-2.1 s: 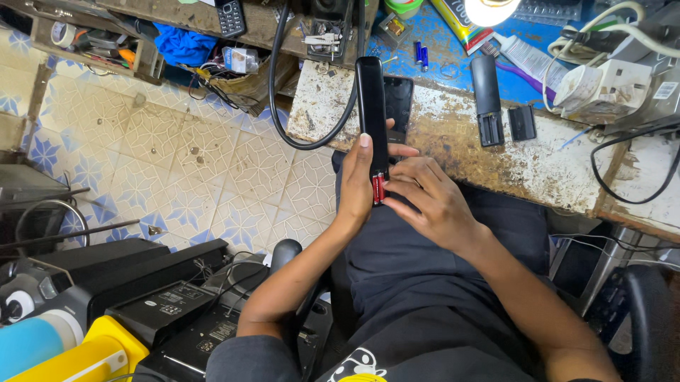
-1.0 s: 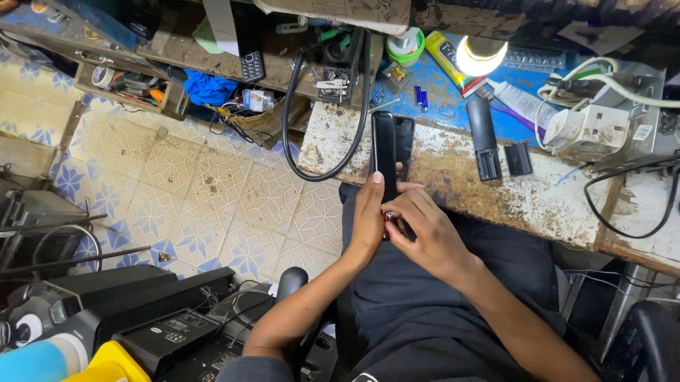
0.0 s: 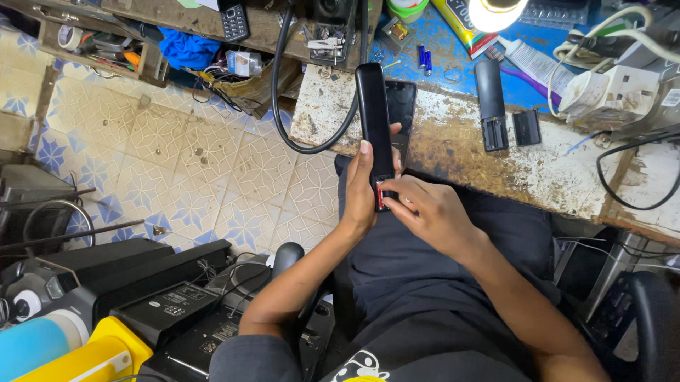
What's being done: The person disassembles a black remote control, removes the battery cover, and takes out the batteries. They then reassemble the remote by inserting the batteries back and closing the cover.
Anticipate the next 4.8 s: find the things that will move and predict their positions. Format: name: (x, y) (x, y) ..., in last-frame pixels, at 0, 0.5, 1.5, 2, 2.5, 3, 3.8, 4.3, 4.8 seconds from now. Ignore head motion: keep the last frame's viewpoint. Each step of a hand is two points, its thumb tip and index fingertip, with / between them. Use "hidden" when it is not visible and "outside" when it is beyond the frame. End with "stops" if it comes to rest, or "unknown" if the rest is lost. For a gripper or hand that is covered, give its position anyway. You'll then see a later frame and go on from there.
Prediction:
black remote control: (375, 135) (380, 135) (365, 135) (384, 134) (377, 132) (388, 150) (415, 169) (424, 164) (443, 121)
red battery: (380, 194) (381, 192) hidden hidden (521, 97) stops
left hand: (365, 149)/(399, 132) (372, 151)/(401, 136) (356, 147)/(382, 130) (381, 147)/(396, 132) (376, 148)/(389, 134) (395, 156)/(395, 134) (413, 159)/(425, 157) (438, 144)/(438, 142) (448, 92)/(484, 51)
right hand: (388, 201)/(378, 189) (384, 220)/(385, 214) (483, 136)/(466, 124) (519, 100)/(511, 83) (456, 337)/(455, 325) (619, 378)/outside outside unknown

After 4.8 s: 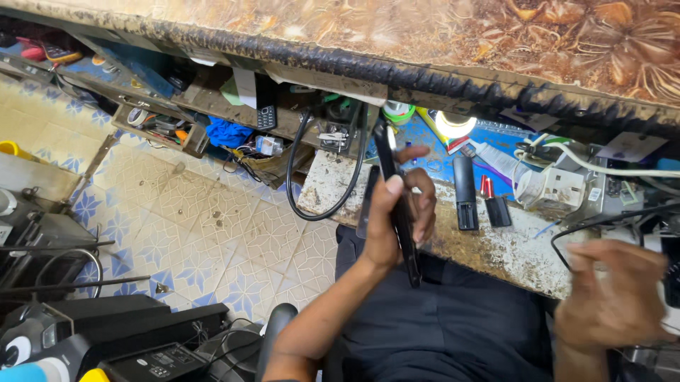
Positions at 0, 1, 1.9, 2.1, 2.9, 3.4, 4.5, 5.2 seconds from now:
black remote control: (397, 202) (425, 238) (436, 259) (434, 259) (426, 253) stops
thin metal pry tool: hidden (461, 229) (449, 221) (448, 224) (435, 218) hidden (429, 219) (430, 224)
left hand: (398, 183)/(424, 158) (416, 202)/(439, 188) (421, 222)/(451, 227) (417, 224)/(444, 230) (421, 220)/(432, 229) (416, 219)/(425, 225) (411, 207)/(430, 223) (424, 216)/(418, 226)
right hand: (588, 256)/(616, 249) (472, 239)/(464, 231) (459, 234)/(454, 228) (460, 236)/(452, 231) (446, 232)/(442, 224) (436, 227)/(434, 221) (440, 228)/(435, 223) (431, 233)/(429, 229)

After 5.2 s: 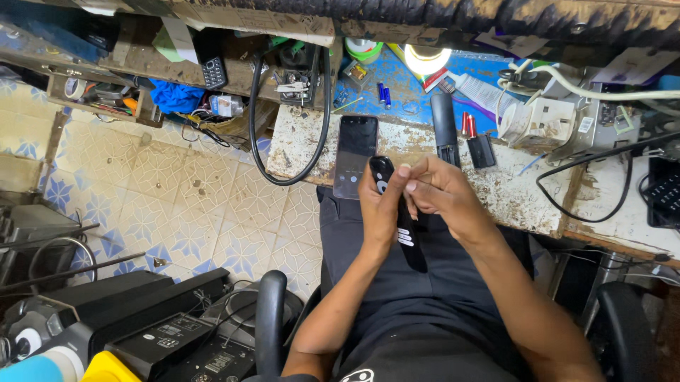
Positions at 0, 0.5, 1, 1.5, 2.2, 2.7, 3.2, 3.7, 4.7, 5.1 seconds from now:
black remote control: (398, 214) (398, 210) (397, 208) (389, 204) (382, 201) (390, 197) (379, 201) (377, 202) (373, 198) (367, 198)
thin metal pry tool: (405, 180) (401, 195) (403, 198) (405, 203) (405, 214) (411, 214) (412, 233) (413, 241) (417, 235) (410, 242)
left hand: (397, 172)/(392, 183) (399, 164)/(395, 180) (410, 172)/(391, 180) (401, 169)/(384, 177) (391, 168)/(374, 175) (407, 170)/(387, 163) (383, 181)/(382, 165) (386, 188)/(382, 164) (383, 188)/(374, 180) (378, 195)/(371, 174)
right hand: (406, 190)/(404, 186) (412, 205)/(407, 199) (409, 203)/(407, 199) (409, 221)/(405, 213) (412, 225)/(410, 221) (417, 218)/(414, 215) (422, 238)/(415, 230) (424, 249)/(412, 242) (426, 242)/(417, 236) (420, 252)/(411, 246)

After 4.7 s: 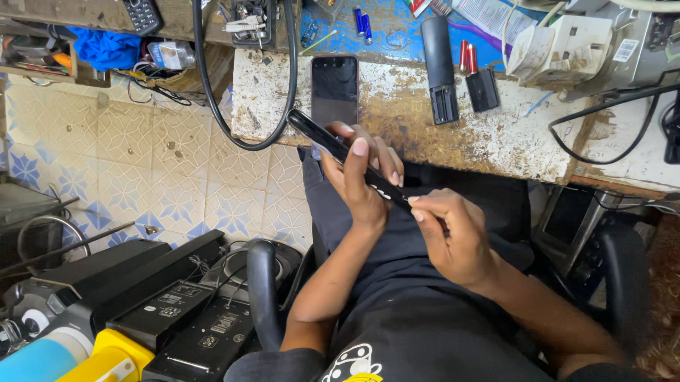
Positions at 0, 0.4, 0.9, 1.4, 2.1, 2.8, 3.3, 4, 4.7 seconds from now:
black remote control: (354, 162) (347, 166) (350, 168) (360, 172) (366, 144) (357, 152) (361, 161) (353, 148) (501, 206)
thin metal pry tool: (409, 203) (401, 211) (402, 214) (402, 219) (412, 178) (418, 211) (413, 208) (418, 167) hidden
left hand: (365, 150)/(354, 139) (359, 162)/(349, 135) (362, 167)/(354, 139) (373, 169)/(364, 148) (384, 131)/(372, 132) (349, 132)/(356, 146) (390, 155)/(378, 168) (329, 127)/(336, 144) (454, 191)/(482, 211)
right hand: (420, 210)/(409, 204) (413, 223)/(402, 216) (417, 219)/(402, 215) (416, 221)/(403, 219) (423, 189)/(416, 183) (433, 217)/(421, 212) (421, 209)/(418, 210) (433, 185)/(428, 172) (570, 175)/(550, 154)

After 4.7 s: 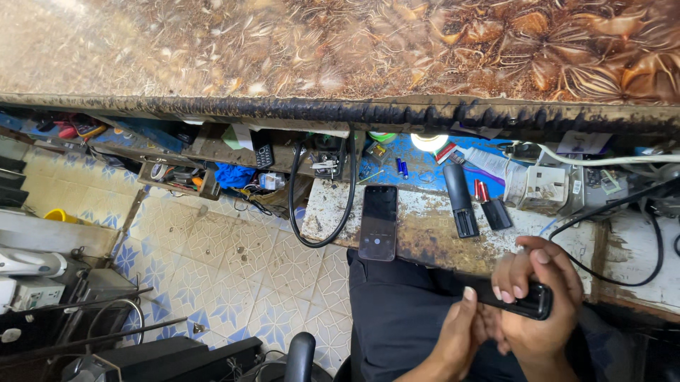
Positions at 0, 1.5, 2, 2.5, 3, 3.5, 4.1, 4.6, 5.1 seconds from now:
black remote control: (506, 296) (448, 290) (445, 280) (416, 279) (400, 266) (399, 264) (416, 256) (444, 287) (443, 291)
thin metal pry tool: hidden (446, 256) (448, 255) (431, 293) (422, 307) (429, 301) (452, 262) (440, 265) (438, 262)
left hand: (473, 288)/(501, 310) (424, 242)/(456, 276) (420, 251)/(453, 269) (394, 287)/(427, 286) (391, 312)/(415, 286) (409, 317)/(413, 283) (451, 273)/(430, 264) (415, 236)/(446, 274) (419, 241)/(450, 270)
right hand: (540, 264)/(520, 247) (464, 272)/(455, 263) (462, 271)/(456, 261) (448, 306)/(439, 298) (439, 320)/(430, 309) (450, 311)/(437, 311) (470, 281)/(459, 274) (456, 286)/(449, 272) (453, 283)/(445, 269)

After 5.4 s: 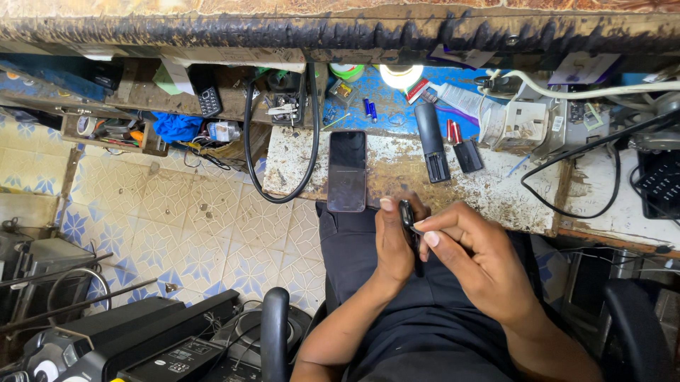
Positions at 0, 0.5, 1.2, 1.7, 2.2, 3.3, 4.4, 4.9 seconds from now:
black remote control: (411, 233) (411, 221) (386, 247) (389, 220) (408, 233) (403, 238) (401, 211) (398, 212)
thin metal pry tool: (415, 229) (417, 224) (397, 263) (426, 226) (432, 199) hidden (433, 211) (440, 205)
left hand: (384, 206)/(423, 237) (383, 208)/(414, 226) (365, 249)/(400, 249) (402, 222)/(404, 227) (402, 190)/(428, 225) (385, 203)/(409, 210) (432, 223)/(413, 185) (438, 221)/(422, 185)
right hand: (433, 244)/(420, 237) (432, 243)/(421, 232) (415, 280)/(404, 268) (441, 245)/(433, 239) (444, 214)/(434, 205) (445, 221)/(432, 198) (445, 231)/(443, 218) (451, 222)/(448, 211)

